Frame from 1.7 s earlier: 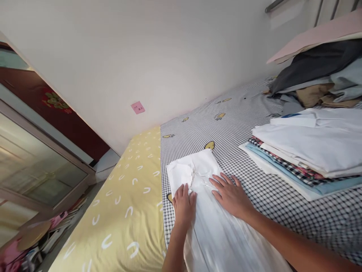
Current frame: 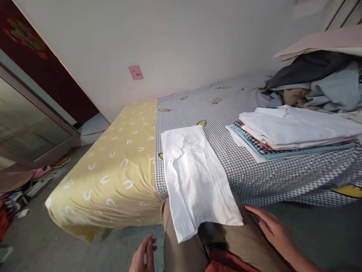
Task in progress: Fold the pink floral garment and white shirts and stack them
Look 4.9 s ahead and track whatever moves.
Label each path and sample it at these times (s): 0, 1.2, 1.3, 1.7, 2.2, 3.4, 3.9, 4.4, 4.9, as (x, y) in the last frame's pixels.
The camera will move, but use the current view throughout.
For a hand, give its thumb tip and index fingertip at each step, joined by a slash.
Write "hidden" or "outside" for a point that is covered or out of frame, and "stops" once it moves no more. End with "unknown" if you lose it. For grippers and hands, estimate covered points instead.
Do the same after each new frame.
white shirt with ribbon tie: (195, 180) (194, 175) (195, 175) (195, 178) (194, 177) (201, 187) (197, 179) (194, 172) (192, 168)
left hand: (152, 241)/(153, 233) (178, 219)/(186, 207) (181, 222)/(189, 211) (172, 226)/(182, 222) (170, 229)/(181, 220) (176, 239)/(180, 218) unknown
right hand: (257, 215)/(244, 206) (244, 201)/(229, 195) (242, 201)/(227, 197) (237, 198)/(234, 197) (237, 202)/(228, 197) (248, 205)/(239, 204) unknown

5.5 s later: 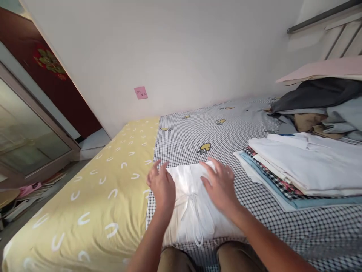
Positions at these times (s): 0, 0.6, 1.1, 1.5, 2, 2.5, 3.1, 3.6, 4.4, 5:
left hand: (165, 174)/(167, 164) (182, 187)/(183, 177) (182, 187)/(182, 177) (183, 187)/(182, 177) (180, 184)/(182, 177) (178, 184)/(176, 176) (166, 178)/(163, 172) (165, 183)/(161, 177) (178, 188)/(184, 180) (179, 186)/(181, 174)
right hand: (205, 174)/(200, 163) (190, 188)/(186, 179) (190, 188)/(187, 179) (191, 188)/(188, 180) (191, 188)/(188, 179) (190, 188)/(188, 178) (190, 187)/(188, 178) (195, 183)/(193, 174) (199, 182)/(192, 177) (197, 186)/(186, 179)

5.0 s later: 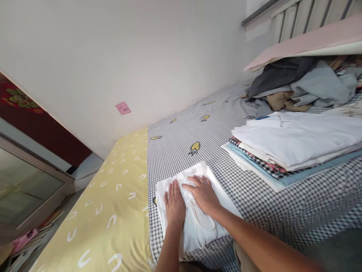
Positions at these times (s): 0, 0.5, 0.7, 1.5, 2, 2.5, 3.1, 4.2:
left hand: (177, 195)/(177, 182) (177, 203)/(184, 183) (177, 204)/(185, 183) (181, 199)/(184, 184) (157, 206)/(157, 198) (168, 267)/(172, 258) (185, 256)/(183, 248) (168, 244)/(178, 254)
right hand: (194, 190)/(182, 186) (193, 187)/(185, 180) (193, 182)/(190, 175) (196, 199)/(189, 189) (198, 197)/(191, 187) (199, 196)/(192, 186) (200, 196)/(191, 185) (197, 196)/(191, 185)

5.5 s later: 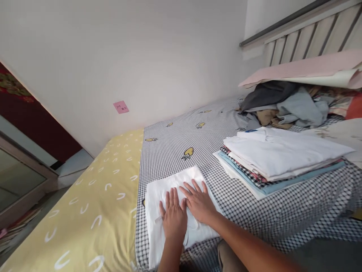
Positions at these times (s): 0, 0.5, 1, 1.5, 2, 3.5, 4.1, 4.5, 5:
white shirt with ribbon tie: (180, 210) (182, 211) (181, 209) (181, 205) (182, 206) (187, 207) (185, 208) (184, 207) (180, 207)
right hand: (185, 197)/(179, 187) (185, 180)/(181, 173) (194, 178)/(190, 169) (210, 183)/(205, 175) (213, 181)/(208, 175) (189, 198)/(185, 190) (189, 198)/(184, 190) (187, 199)/(183, 190) (184, 198)/(180, 189)

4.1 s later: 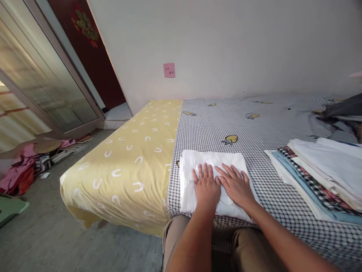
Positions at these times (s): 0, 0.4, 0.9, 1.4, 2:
right hand: (221, 176)/(216, 168) (219, 176)/(215, 167) (217, 174)/(213, 165) (218, 159)/(216, 151) (248, 178)/(241, 168)

